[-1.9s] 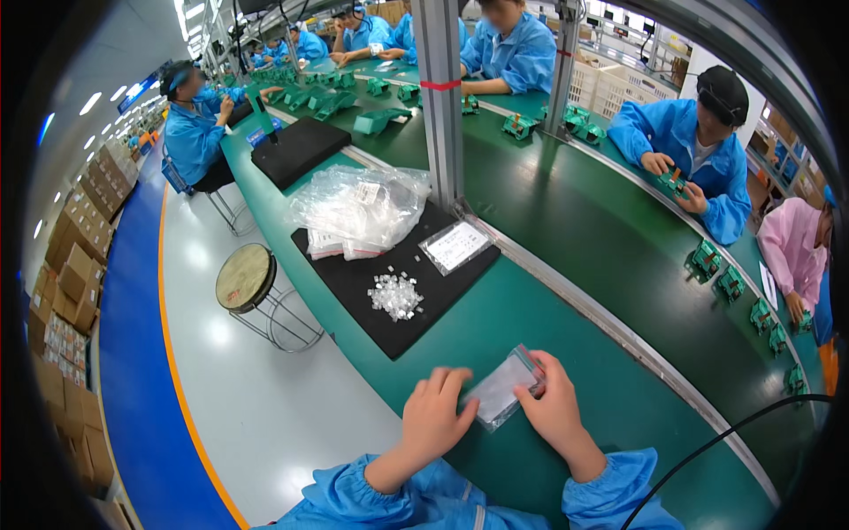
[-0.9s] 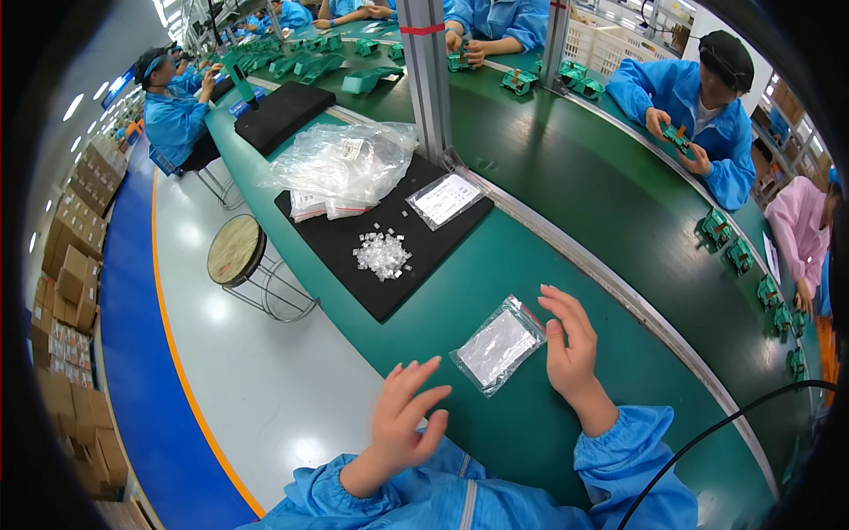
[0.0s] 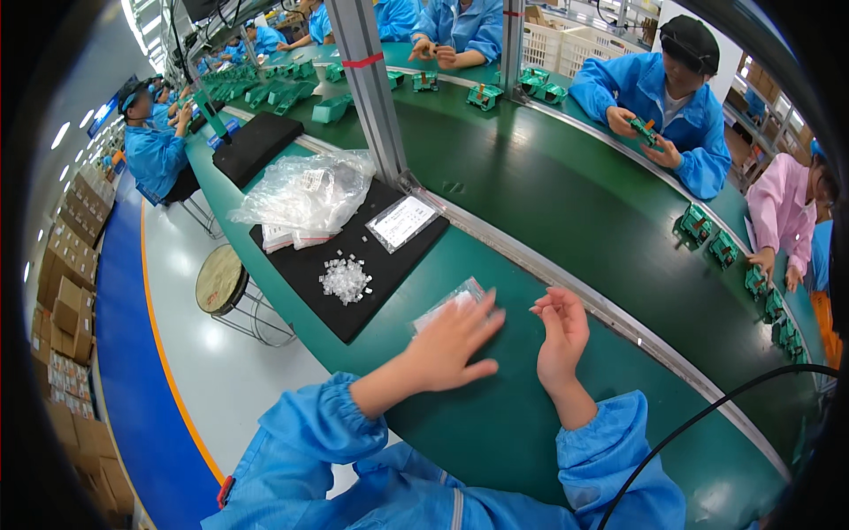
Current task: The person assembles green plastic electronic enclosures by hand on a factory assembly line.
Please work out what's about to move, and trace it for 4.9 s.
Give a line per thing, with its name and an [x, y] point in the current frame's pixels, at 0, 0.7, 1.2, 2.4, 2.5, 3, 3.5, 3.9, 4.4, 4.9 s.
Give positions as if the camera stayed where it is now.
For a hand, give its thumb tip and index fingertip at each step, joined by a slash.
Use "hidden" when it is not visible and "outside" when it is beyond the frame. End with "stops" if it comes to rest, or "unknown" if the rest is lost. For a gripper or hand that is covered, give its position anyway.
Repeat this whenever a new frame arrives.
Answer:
small zip bag with white label: [447, 307] [473, 344] [466, 345] [316, 302] [324, 297] [329, 298] [342, 299] [337, 314] [397, 319] [437, 336]
small zip bag with white label: [402, 221] [402, 221] [402, 221] [402, 221] [402, 221] [411, 218] [415, 222] [435, 216] [438, 331] [442, 331]
left hand: [494, 356]/[498, 297] [445, 328]/[450, 327] [419, 315]/[450, 319] [293, 322]/[288, 310] [298, 319]/[294, 307] [304, 320]/[298, 310] [318, 323]/[301, 299] [316, 337]/[314, 318] [377, 337]/[379, 315] [405, 338]/[408, 317]
right hand: [548, 307]/[549, 292] [501, 324]/[504, 303] [507, 324]/[502, 330] [405, 258]/[405, 231] [404, 248]/[405, 227] [398, 247]/[406, 223] [400, 256]/[408, 240] [474, 206]/[459, 207] [477, 334]/[481, 339] [514, 276]/[503, 242]

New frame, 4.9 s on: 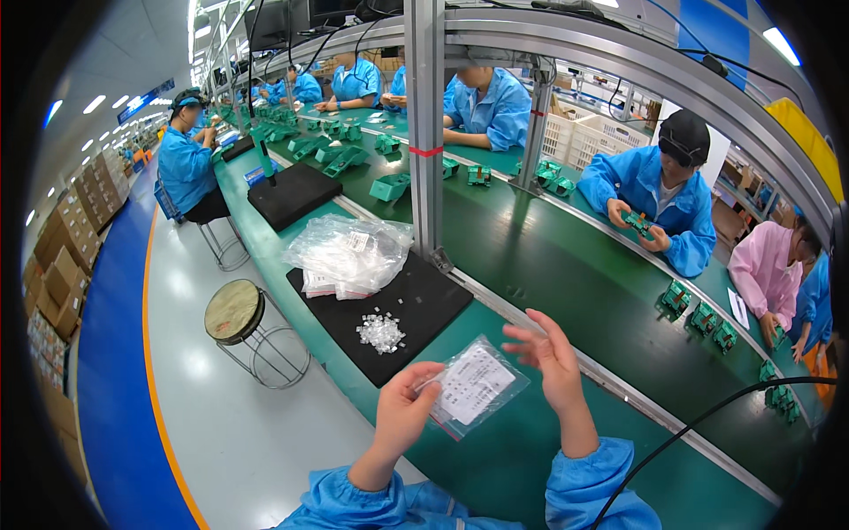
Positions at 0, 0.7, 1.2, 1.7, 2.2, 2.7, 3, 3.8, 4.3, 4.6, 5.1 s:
small zip bag with white label: [471, 386] [446, 303] [428, 293] [423, 286] stops
small zip bag with white label: [475, 382] [447, 303] [428, 293] [423, 286] stops
left hand: [442, 387]/[444, 369] [468, 365]/[462, 325] [473, 336]/[466, 310] [476, 337]/[468, 312] [400, 309]/[403, 296] [382, 315]/[382, 304] [372, 311]/[374, 301] [390, 318]/[391, 309] [393, 323]/[392, 315] [402, 329]/[397, 312] [396, 324]/[394, 313]
right hand: [538, 339]/[529, 314] [464, 289]/[464, 285] [430, 277]/[423, 275] [445, 293]/[427, 285] [570, 463]/[564, 463] [578, 485]/[571, 483] [579, 488]/[572, 488] [580, 498]/[574, 497] [574, 496]/[568, 494] stops

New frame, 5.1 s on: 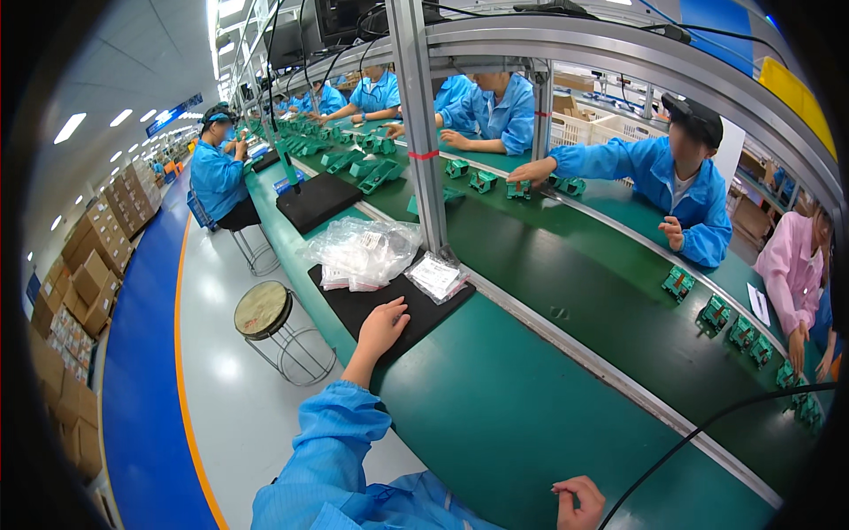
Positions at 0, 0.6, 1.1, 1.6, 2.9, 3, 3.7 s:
left hand: [406, 318]/[406, 308] [397, 311]/[399, 308] [390, 293]/[396, 292] [595, 430]/[607, 425] [563, 398]/[568, 404] stops
right hand: [569, 491]/[562, 487] [568, 488]/[562, 485] [563, 490]/[557, 486] [584, 438]/[594, 420] [568, 416]/[568, 419] [568, 416]/[568, 418] [571, 416]/[576, 414]

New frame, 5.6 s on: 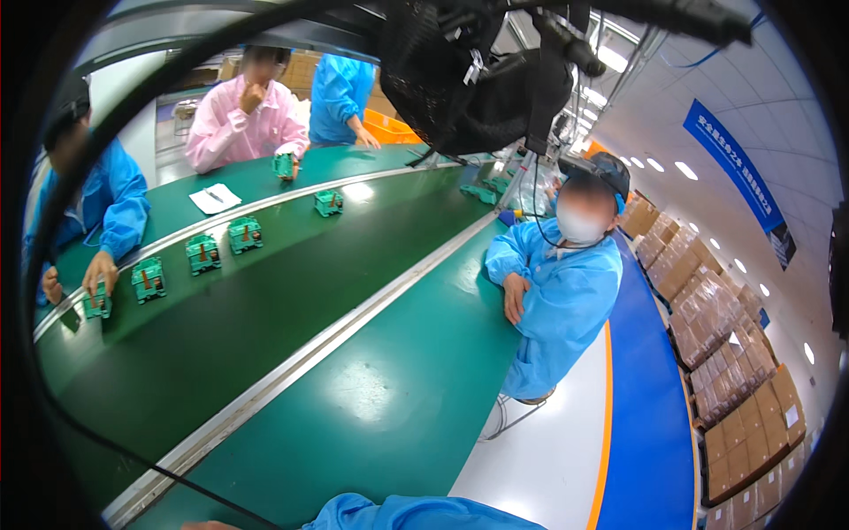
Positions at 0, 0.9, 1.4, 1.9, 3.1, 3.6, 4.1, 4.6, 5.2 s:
left hand: outside outside [156, 528]/[147, 513] outside/[152, 527] unknown
right hand: outside [223, 496]/[224, 496] [218, 477]/[233, 486] [221, 471]/[233, 480] [204, 529]/[210, 529] outside/[207, 524] [216, 476]/[220, 478] [208, 514]/[209, 512] [216, 514]/[215, 510]

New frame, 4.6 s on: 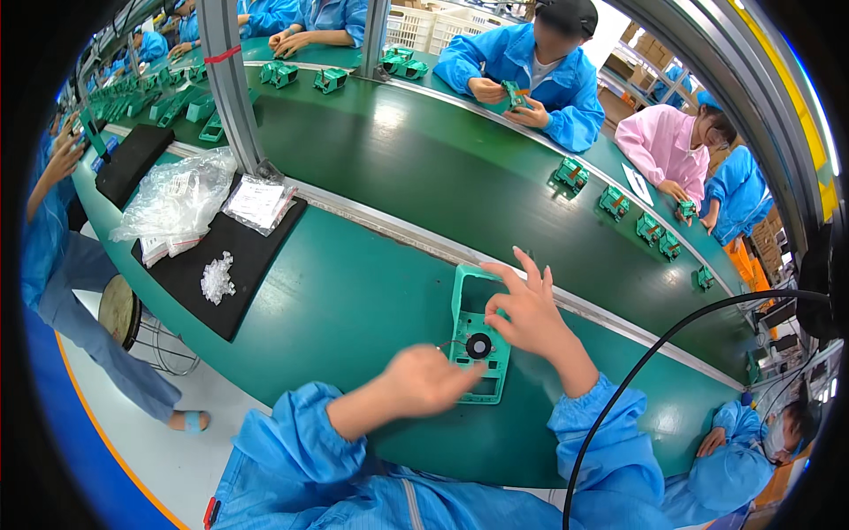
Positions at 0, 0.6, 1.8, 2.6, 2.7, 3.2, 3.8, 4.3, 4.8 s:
green plastic enclosure shell: [480, 335] [463, 326] [463, 326] [574, 369] [627, 374] [676, 410] [678, 503] [678, 503] hidden
left hand: [461, 378]/[475, 365] [477, 407]/[457, 406] [474, 405]/[454, 402] [402, 365]/[401, 338] [293, 325]/[283, 300] [274, 402]/[271, 378] unknown
right hand: [496, 317]/[502, 318] [492, 324]/[499, 322] [484, 321]/[488, 308] [609, 401]/[612, 393] [633, 427]/[642, 422] [646, 414]/[660, 404] [447, 410]/[445, 395] [448, 411]/[445, 400] [418, 429]/[411, 421]

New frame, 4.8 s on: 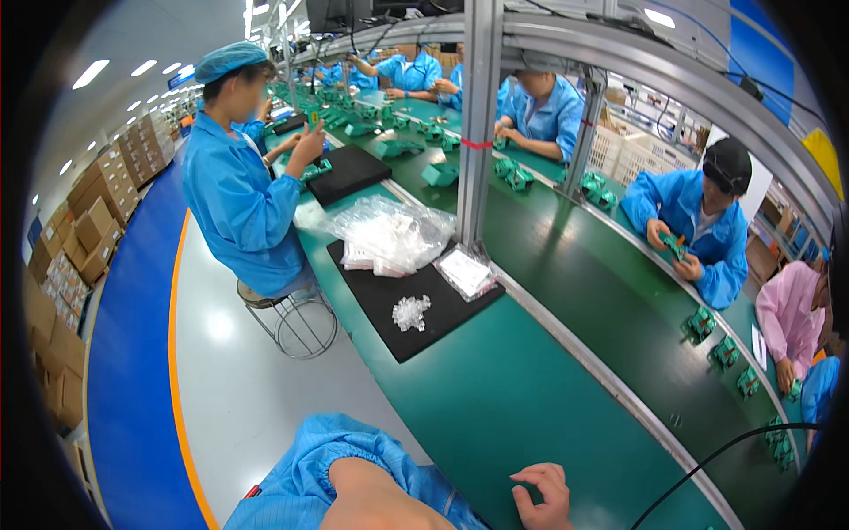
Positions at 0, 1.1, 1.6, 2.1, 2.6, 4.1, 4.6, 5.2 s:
right hand: [523, 486]/[523, 478] outside/[656, 528] outside outside/[621, 527] [556, 388]/[564, 377] [583, 383]/[585, 384] [581, 382]/[585, 383] [589, 379]/[592, 383]

